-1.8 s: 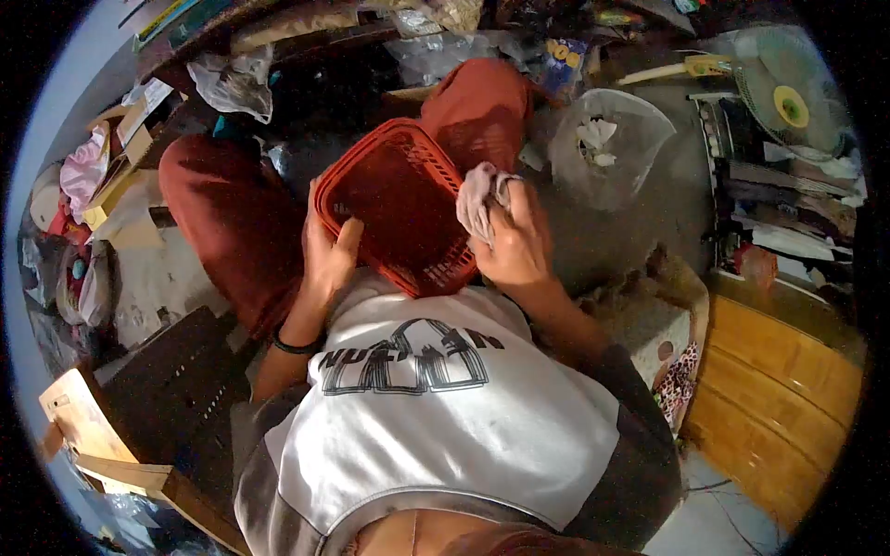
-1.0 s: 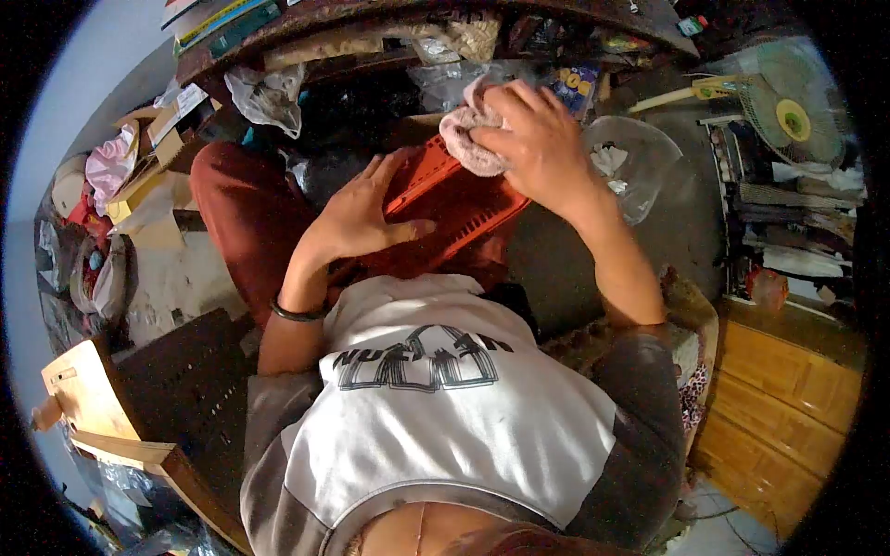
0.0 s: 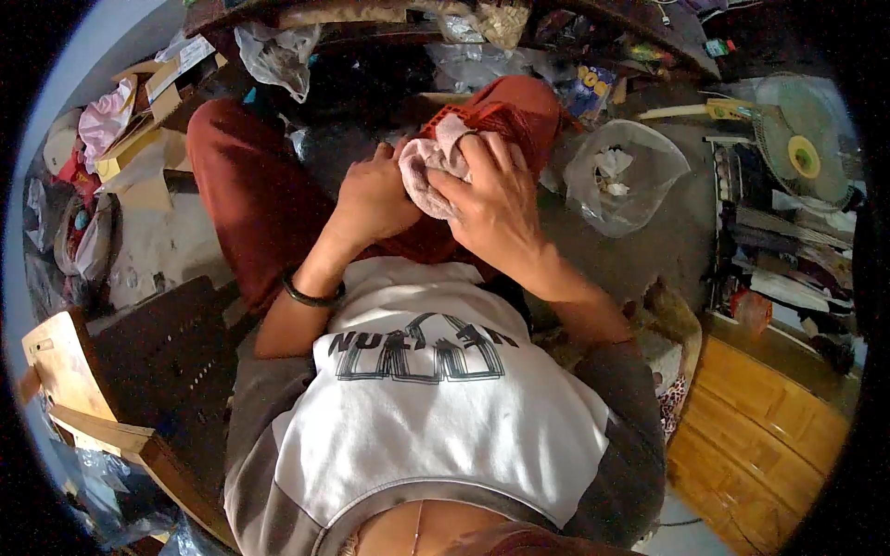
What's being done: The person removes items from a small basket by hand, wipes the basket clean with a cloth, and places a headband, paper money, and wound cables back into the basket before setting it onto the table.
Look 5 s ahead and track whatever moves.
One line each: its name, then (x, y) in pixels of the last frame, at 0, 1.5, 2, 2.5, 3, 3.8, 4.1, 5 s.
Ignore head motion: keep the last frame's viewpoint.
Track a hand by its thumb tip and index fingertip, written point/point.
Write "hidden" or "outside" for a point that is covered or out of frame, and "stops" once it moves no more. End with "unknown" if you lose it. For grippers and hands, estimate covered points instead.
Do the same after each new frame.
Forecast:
red plastic basket: (434, 222) (447, 211) (447, 226) (458, 193) (459, 191) (466, 186) stops
pale pink cloth: (434, 170) (454, 153) (428, 160) (490, 113) (484, 115) (510, 118) (522, 128) (535, 139)
left hand: (423, 195)/(416, 146) (408, 201)/(410, 140) (421, 203)/(416, 168) (408, 206)/(406, 144) (412, 210)/(415, 142) (411, 208)/(419, 143) (412, 211)/(420, 142) (415, 216)/(421, 148)
right hand: (451, 200)/(438, 177) (467, 172)/(458, 151) (451, 185)/(439, 170) (496, 137)/(495, 117) (484, 131)/(494, 107) (507, 135)/(520, 114) (516, 135)/(527, 113) (529, 146)/(542, 129)

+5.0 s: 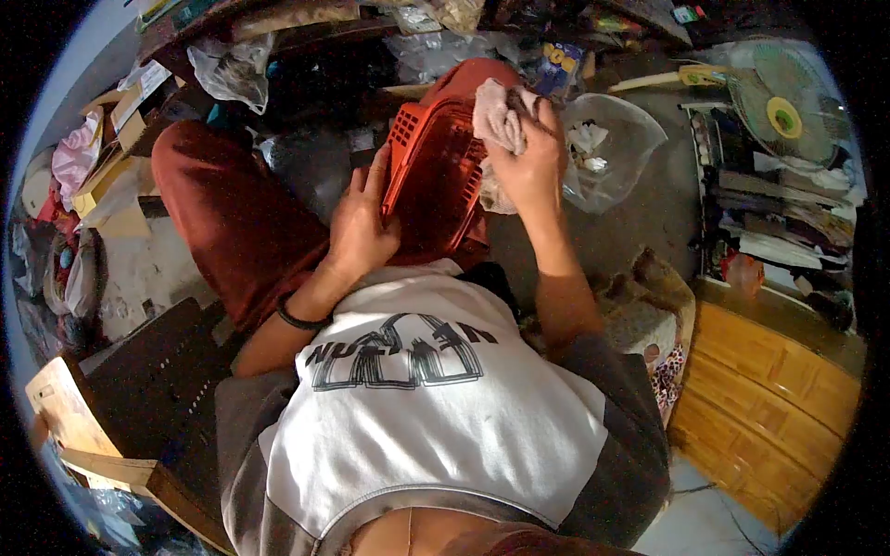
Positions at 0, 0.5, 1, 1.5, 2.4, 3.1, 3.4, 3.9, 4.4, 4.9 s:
red plastic basket: (434, 181) (433, 178) (442, 188) (397, 151) (360, 123) (280, 151) (324, 143) (315, 149) (274, 159) (379, 144)
pale pink cloth: (499, 122) (466, 111) (525, 142) (491, 206) (398, 182) (304, 183) (281, 179) (427, 61) (316, 205) (483, 41)
left hand: (385, 215)/(383, 145) (388, 219)/(384, 145) (388, 219)/(391, 153) (364, 202)/(356, 158) (348, 165)/(355, 155) (336, 186)/(321, 161) (341, 172)/(318, 147) (355, 151)/(330, 129) (344, 159)/(320, 145) (337, 155)/(348, 168)
right hand: (493, 130)/(505, 111) (465, 124)/(476, 99) (520, 148)/(532, 128) (479, 208)/(487, 188) (418, 219)/(402, 186) (311, 236)/(296, 173) (309, 231)/(291, 196) (420, 55)/(436, 43) (316, 258)/(294, 205) (473, 26)/(472, 24)

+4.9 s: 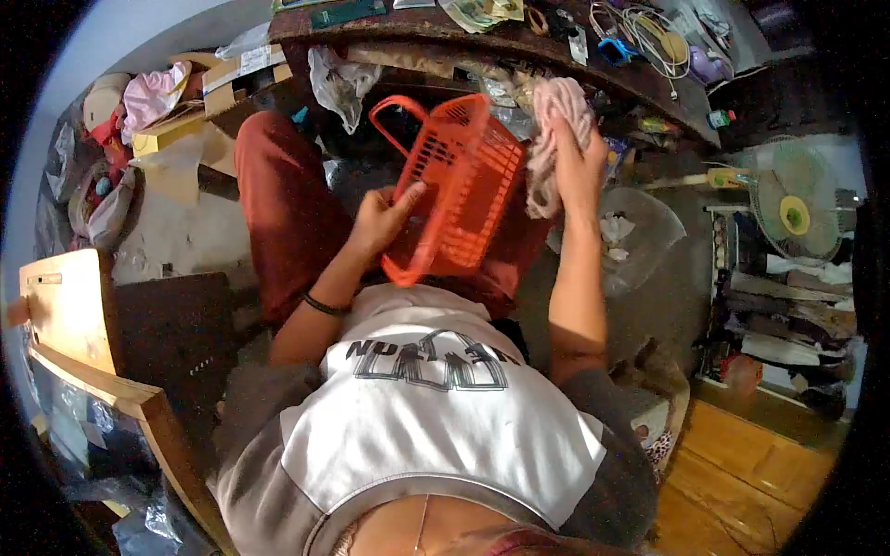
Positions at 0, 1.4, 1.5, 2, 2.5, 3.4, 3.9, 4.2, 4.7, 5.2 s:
red plastic basket: (455, 190) (446, 132) (473, 135) (481, 191) (431, 198) (422, 177) (423, 173) (428, 174) (432, 178) (436, 184)
pale pink cloth: (556, 128) (503, 223) (461, 177) (475, 269) (675, 126) (662, 67) stops
dark flower hair ornament: hidden hidden hidden hidden hidden hidden (565, 11) (577, 19) (579, 28) (437, 188)
left hand: (420, 189)/(423, 203) (389, 150)/(375, 162) (417, 163)/(396, 176) (422, 185)/(403, 192) (393, 172)/(373, 193) (416, 149)/(392, 143) (407, 130)/(395, 129) (405, 124)/(393, 126) (411, 126)/(399, 129) (415, 127)/(404, 130)
right hand: (554, 116)/(552, 113) (506, 240)/(516, 195) (457, 199)/(467, 164) (452, 242)/(453, 250) (692, 106)/(693, 104) (545, 0)/outside (486, 5)/outside (562, 9)/outside (577, 32)/(577, 9) (480, 102)/(471, 86)

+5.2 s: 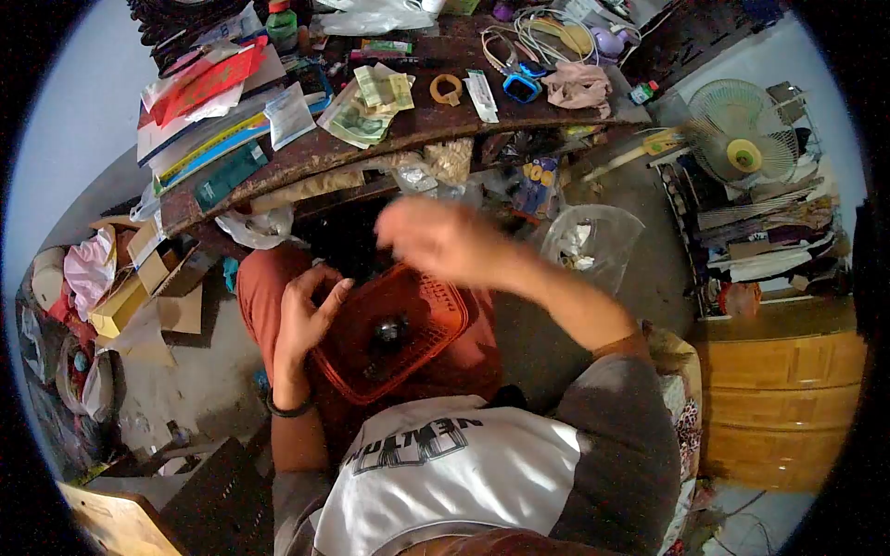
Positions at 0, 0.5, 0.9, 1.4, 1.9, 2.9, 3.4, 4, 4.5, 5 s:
red plastic basket: (391, 331) (386, 327) (380, 332) (372, 342) (390, 337) (395, 323) (392, 322) (389, 321) (389, 331) (379, 351)
tan ring-shaped hair clip: (445, 89) (457, 58) (372, 261) (356, 324) (376, 305) (338, 352) (337, 349) (338, 349) (341, 350) (305, 339)
blue wristwatch: (521, 86) (521, 86) (521, 86) (521, 86) (521, 86) (541, 60) (542, 55) (533, 65) (565, 47) (400, 318)
left hand: (348, 281)/(339, 285) (347, 281)/(339, 283) (345, 282)/(337, 280) (342, 276)/(337, 276) (347, 284)/(339, 279) (332, 350)/(339, 341) (332, 347)/(335, 337) (334, 349)/(334, 340) (329, 344)/(332, 336) (294, 330)/(307, 320)
right hand: (403, 248)/(387, 234) (455, 72)/(459, 52) (394, 285)/(384, 267) (377, 331)/(360, 314) (393, 317)/(378, 295) (535, 65)/(541, 70) (540, 62)/(544, 49) (538, 68)/(530, 51) (571, 42)/(562, 32) (381, 348)/(375, 325)

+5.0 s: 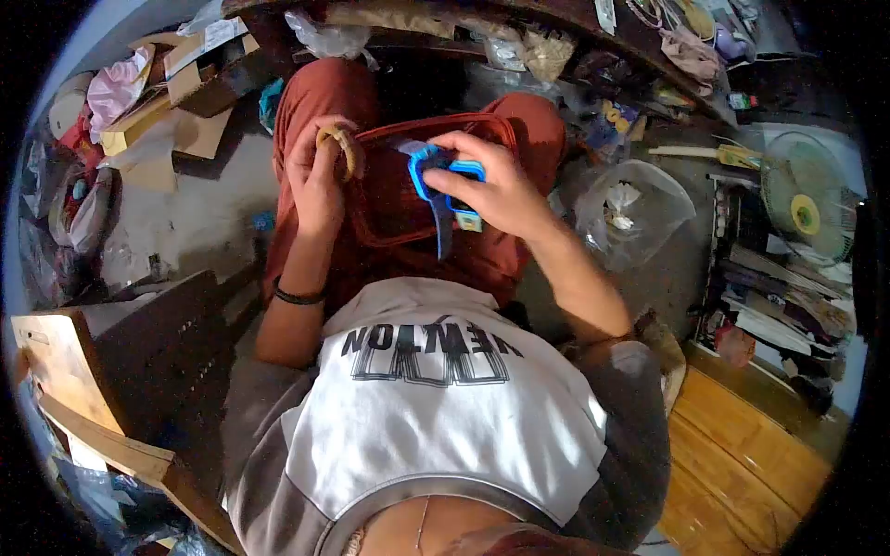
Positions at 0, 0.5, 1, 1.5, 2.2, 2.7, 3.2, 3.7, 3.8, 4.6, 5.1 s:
red plastic basket: (424, 181) (435, 185) (431, 194) (430, 186) (435, 153) (437, 143) (440, 136) (430, 135) stops
tan ring-shaped hair clip: (338, 147) (345, 152) (367, 174) hidden hidden hidden hidden hidden hidden (387, 132) (387, 132)
blue wristwatch: (442, 178) (383, 166) stops
black hair tie: hidden hidden hidden hidden hidden hidden hidden outside outside (560, 122) (438, 123)
left hand: (331, 129)/(351, 124) (336, 135)/(350, 125) (388, 193)/(394, 175) (359, 155)/(345, 138) (386, 88)/(382, 75) (403, 79)/(391, 65) (389, 69)/(387, 61) (386, 58)/(385, 44) (446, 56)/(427, 13) (530, 137)/(524, 116) (271, 81)/(294, 90)
right hand: (427, 179)/(427, 156) (409, 197)/(401, 165) (459, 180)/(447, 167) (504, 154)/(501, 142) (500, 112)/(502, 90) (519, 75)/(520, 58) outside outside outside (590, 91)/(573, 81) (430, 121)/(430, 106)

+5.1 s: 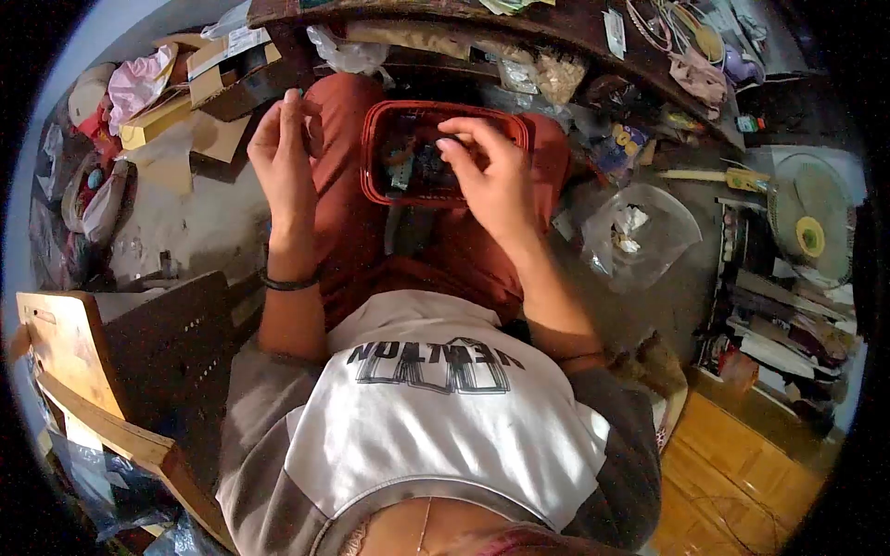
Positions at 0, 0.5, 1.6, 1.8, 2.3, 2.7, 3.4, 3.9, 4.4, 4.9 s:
black hair tie: (452, 145) (421, 140) hidden hidden hidden hidden hidden hidden hidden hidden
small white packet: (613, 33) (613, 33) (621, 18) (557, 75) (438, 172) (388, 179) hidden hidden hidden hidden
pile of paper money: (515, 6) (515, 6) (515, 6) (515, 6) (515, 6) (515, 6) (515, 6) (515, 6) outside outside
left hand: (294, 95)/(315, 105) (329, 109)/(348, 123) (372, 112)/(382, 123) (349, 110)/(363, 120) (348, 121)/(362, 133) (340, 121)/(354, 132) (350, 127)/(354, 129) (404, 101)/(413, 114) (443, 88)/(443, 103) (475, 15)/(470, 27)
right hand: (444, 143)/(445, 128) (428, 141)/(425, 129) (633, 31)/(635, 23) (567, 79)/(565, 69) (445, 173)/(450, 165) (393, 176)/(404, 172) (381, 191)/(385, 171) outside outside outside

